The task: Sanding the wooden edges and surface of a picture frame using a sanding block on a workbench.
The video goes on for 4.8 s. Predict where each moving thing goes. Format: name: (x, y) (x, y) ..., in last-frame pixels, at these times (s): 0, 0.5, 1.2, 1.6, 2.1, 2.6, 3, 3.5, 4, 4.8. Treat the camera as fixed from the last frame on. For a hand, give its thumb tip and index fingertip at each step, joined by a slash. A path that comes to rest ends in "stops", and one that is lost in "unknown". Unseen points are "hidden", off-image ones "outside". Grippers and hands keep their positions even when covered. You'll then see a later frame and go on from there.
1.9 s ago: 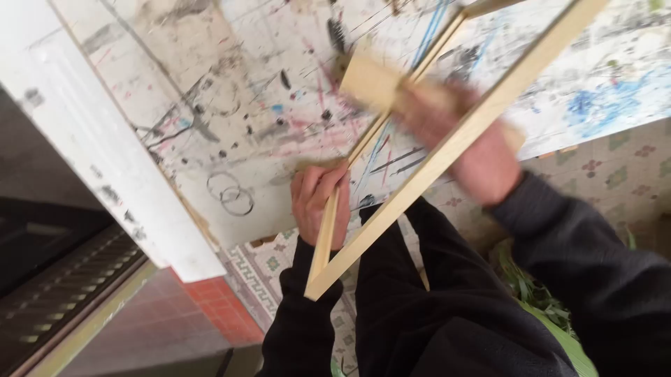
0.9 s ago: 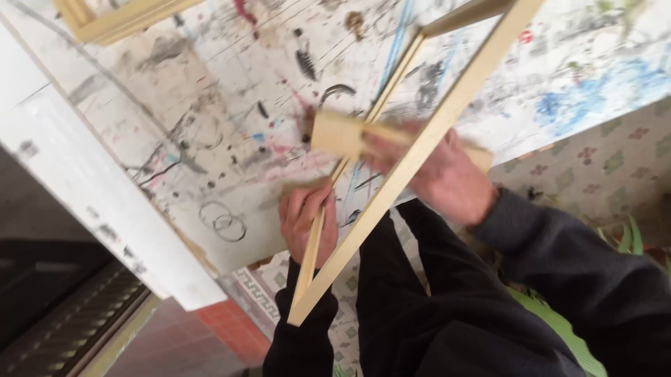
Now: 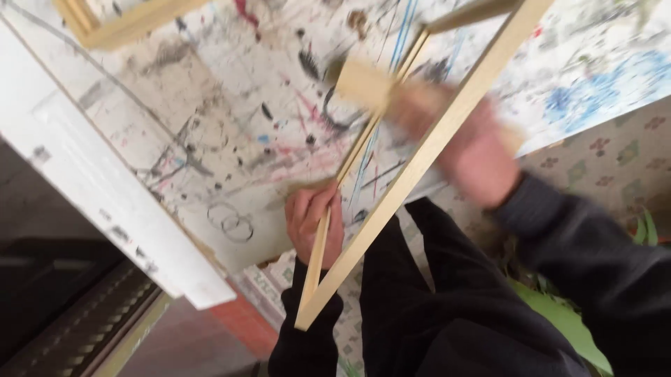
thin wooden picture frame: (409, 141) (413, 142) (413, 141) (411, 135) (417, 137) (304, 105) (294, 114) (305, 103) (372, 153) (367, 159)
sanding block: (428, 111) (462, 89) (426, 106) (415, 128) (450, 83) (445, 108) (445, 67) (444, 90) (438, 71) (443, 65)
left hand: (337, 195)/(334, 183) (339, 197)/(335, 185) (336, 196)/(333, 183) (332, 191)/(328, 178) (341, 192)/(336, 180) (325, 192)/(321, 180) (322, 191)/(320, 185) (318, 189)/(314, 178) (334, 197)/(339, 162) (355, 199)/(368, 123)
right hand: (416, 125)/(394, 103) (444, 108)/(426, 81) (409, 125)/(398, 92) (404, 142)/(382, 135) (442, 86)/(432, 66) (440, 114)/(413, 104) (433, 101)/(406, 72) (437, 101)/(414, 87) (417, 111)/(396, 76) (428, 106)/(394, 64)

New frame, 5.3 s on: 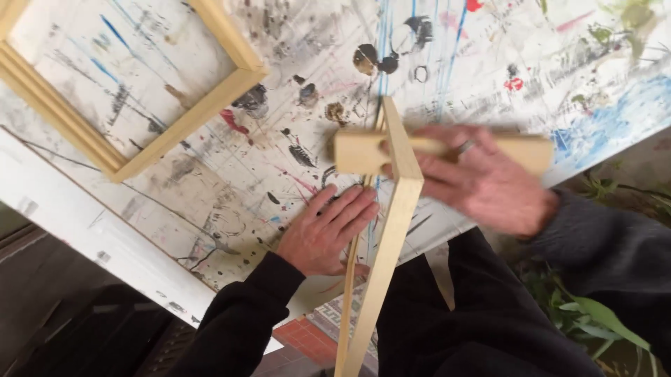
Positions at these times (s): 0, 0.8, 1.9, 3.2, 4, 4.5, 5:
thin wooden picture frame: (377, 236) (384, 238) (382, 236) (369, 223) (328, 200) (311, 202) (309, 199)
sanding block: (442, 153) (444, 145) (445, 154) (433, 142) (440, 173) (413, 162) (434, 143)
left hand: (374, 271)/(372, 202) (372, 275)/(375, 206) (371, 276)/(372, 204) (354, 290)/(345, 264) (348, 278)/(344, 265) (342, 281)/(339, 267) (341, 279)/(338, 267)
right hand: (429, 167)/(394, 158) (438, 192)/(388, 148) (439, 176)/(402, 167) (417, 173)/(382, 155) (410, 194)/(388, 183) (407, 177)/(368, 175) (411, 156)/(385, 153)

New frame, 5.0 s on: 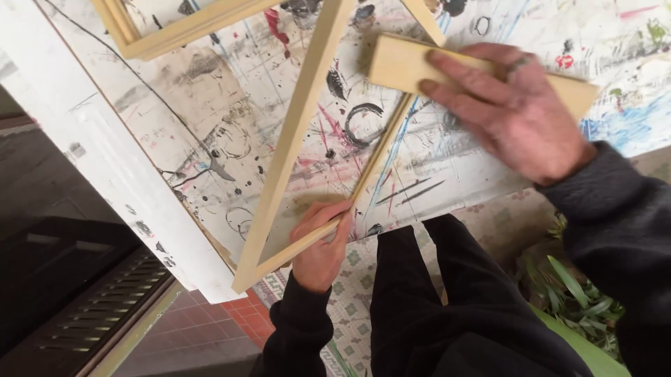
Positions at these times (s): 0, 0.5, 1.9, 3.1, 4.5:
thin wooden picture frame: (335, 126) (338, 123) (344, 106) (334, 112) (313, 131)
sanding block: (482, 82) (485, 99) (440, 114) (412, 190) (374, 200)
left hand: (348, 215)/(348, 202) (346, 213)/(346, 201) (344, 204)/(340, 197) (347, 204)/(330, 202) (339, 201)/(279, 182)
right hand: (453, 96)/(432, 82) (461, 110)/(439, 99) (410, 124)/(405, 98) (408, 186)/(379, 182) (368, 214)/(350, 199)

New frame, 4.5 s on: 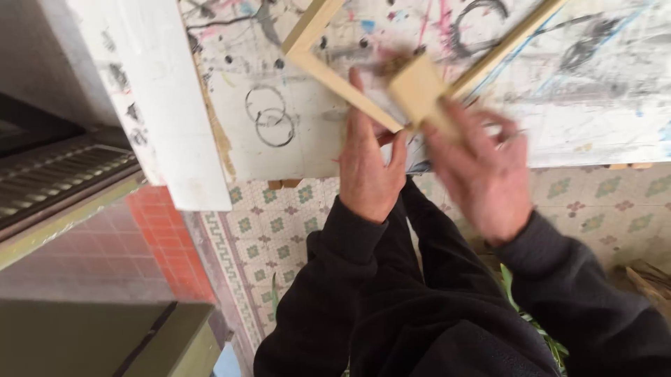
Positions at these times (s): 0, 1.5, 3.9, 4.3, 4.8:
thin wooden picture frame: (425, 21) (432, 1) (501, 98) (536, 148) (525, 160)
sanding block: (456, 136) (459, 149) outside (596, 201) (595, 191)
left hand: (406, 129)/(351, 78) (406, 128)/(347, 69) (441, 252)/(425, 251) (414, 201)/(418, 197) (423, 195)/(425, 187)
right hand: (435, 154)/(429, 126) (447, 170)/(434, 139) outside (580, 237)/(583, 205) (566, 224)/(569, 197)

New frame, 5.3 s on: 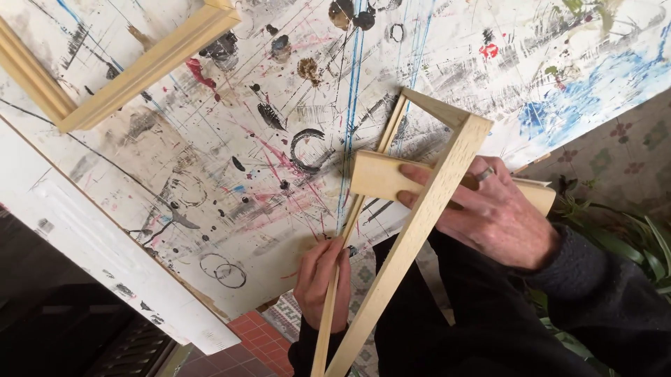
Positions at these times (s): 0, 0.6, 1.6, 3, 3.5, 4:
thin wooden picture frame: (393, 220) (410, 191) (402, 185) (371, 290) (384, 256) (317, 194)
sanding block: (453, 188) (442, 138) (385, 225) (424, 217) (383, 189) (473, 206)
left hand: (346, 254)/(338, 238) (341, 253)/(330, 238) (329, 248)/(306, 242) outside (306, 306)/(278, 294) (298, 268)/(284, 258)
right hand: (436, 224)/(407, 198) (420, 160)/(398, 139) (369, 252)/(354, 241) (419, 242)/(404, 219) (372, 204)/(358, 187) (461, 230)/(460, 207)

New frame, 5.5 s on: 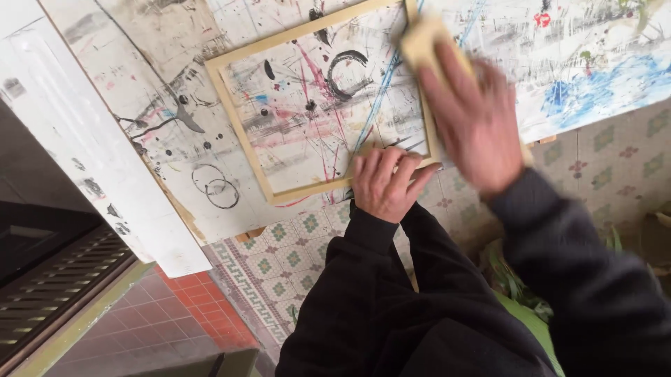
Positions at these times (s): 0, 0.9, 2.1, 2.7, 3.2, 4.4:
sanding block: (467, 96) (470, 155) (448, 84) (465, 141) (452, 80) (449, 155)
left hand: (437, 167)/(415, 163) (431, 166)/(409, 167) (427, 167)/(406, 166) (429, 169)/(406, 167) (427, 167)/(403, 167) (424, 169)/(404, 171)
right hand: (444, 111)/(432, 78) (439, 148)/(423, 112) (423, 96)/(417, 63) (438, 130)/(426, 99) (434, 101)/(423, 69) (422, 135)/(420, 102)

